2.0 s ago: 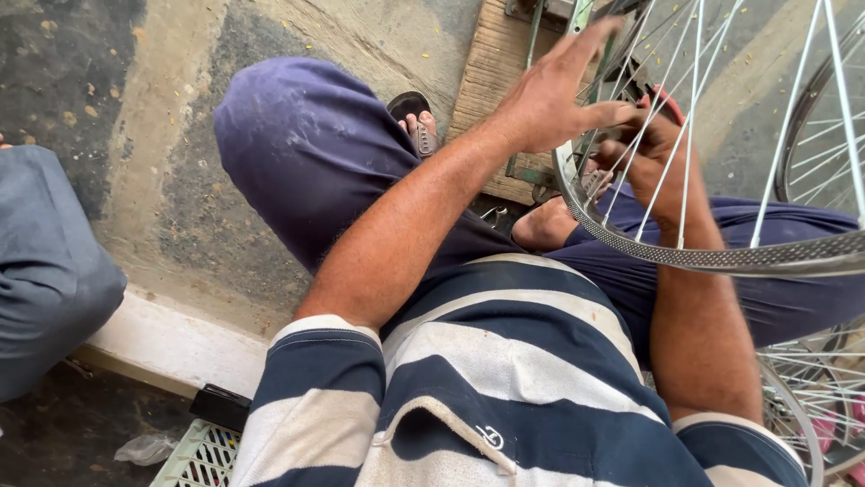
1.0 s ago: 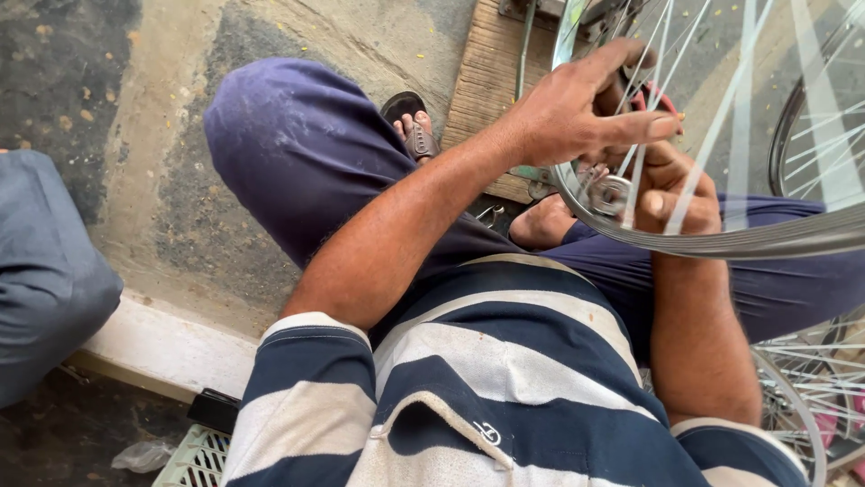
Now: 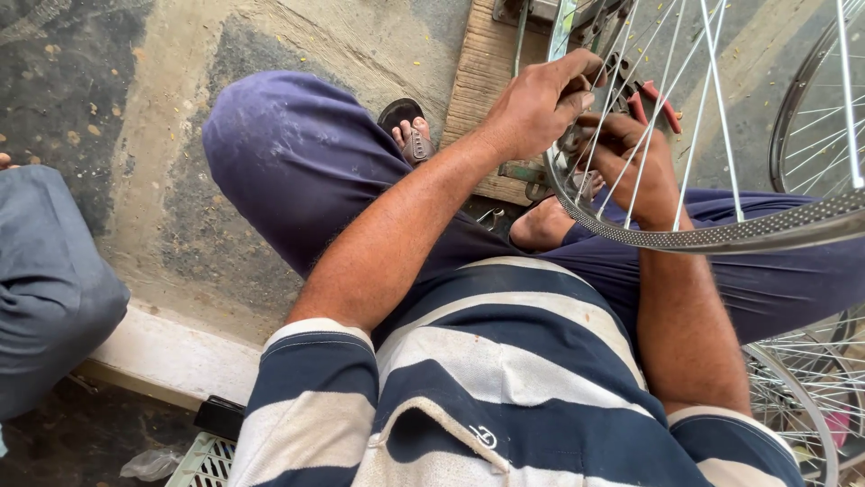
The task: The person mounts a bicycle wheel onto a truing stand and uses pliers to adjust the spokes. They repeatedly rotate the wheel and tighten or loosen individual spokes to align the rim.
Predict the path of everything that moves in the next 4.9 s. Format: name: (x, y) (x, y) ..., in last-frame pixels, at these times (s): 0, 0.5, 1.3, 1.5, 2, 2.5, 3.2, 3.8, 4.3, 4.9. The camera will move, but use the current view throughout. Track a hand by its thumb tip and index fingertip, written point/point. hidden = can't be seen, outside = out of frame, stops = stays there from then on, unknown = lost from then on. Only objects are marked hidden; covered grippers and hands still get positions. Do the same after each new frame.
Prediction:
silver spoked bicycle wheel: (716, 108) (721, 86) (742, 69) (725, 78) (722, 90) outside outside (679, 99) (688, 109) (688, 117)
round metal spoke wrench: (568, 143) (574, 162) (573, 150) (573, 147) (572, 140) hidden hidden hidden hidden hidden
left hand: (592, 94)/(600, 68) (582, 150)/(570, 115) (616, 118)/(597, 104) (621, 135)/(603, 124) (588, 107)/(574, 94) (569, 136)/(563, 94) (666, 157)/(656, 129) (542, 206)/(558, 174) (551, 201)/(560, 174) (555, 194)/(569, 173)
right hand: (586, 144)/(583, 122) (572, 174)/(588, 151) (583, 162)/(581, 136) (604, 136)/(616, 100) (580, 153)/(580, 122) (570, 139)/(571, 108) (568, 122)/(579, 99) (609, 105)/(612, 100) (576, 139)/(578, 135) (570, 140)/(561, 144)

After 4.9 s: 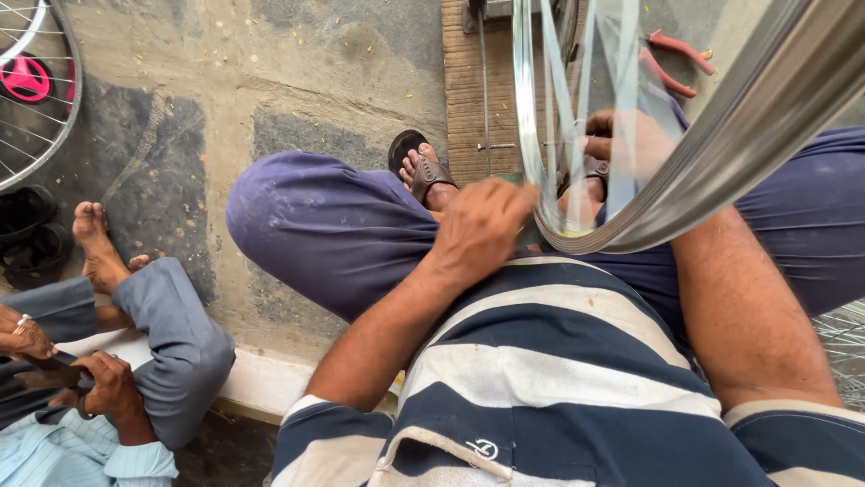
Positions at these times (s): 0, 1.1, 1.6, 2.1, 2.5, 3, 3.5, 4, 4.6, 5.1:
silver spoked bicycle wheel: (662, 101) (648, 101) (671, 67) (707, 40) (717, 32) (680, 45) (705, 33) (702, 31) outside outside
round metal spoke wrench: hidden hidden (580, 114) (566, 124) (571, 119) (611, 170) (568, 146) (570, 123) hidden hidden
left hand: (540, 214)/(544, 192) (546, 230)/(538, 208) (538, 73)/(524, 28) (593, 71)/(569, 17) (594, 69)/(573, 17) (597, 83)/(597, 19) (571, 51)/(586, 33) (573, 68)/(585, 51) (591, 154)/(585, 125) (595, 135)/(588, 98)
right hand: (585, 132)/(582, 136) (577, 131)/(579, 142) (590, 116)/(586, 95) (573, 130)/(575, 104) (553, 120)/(562, 88) (634, 173)/(603, 145) (574, 150)/(569, 120) (570, 133)/(576, 104) (589, 183)/(594, 162) (580, 186)/(585, 169)

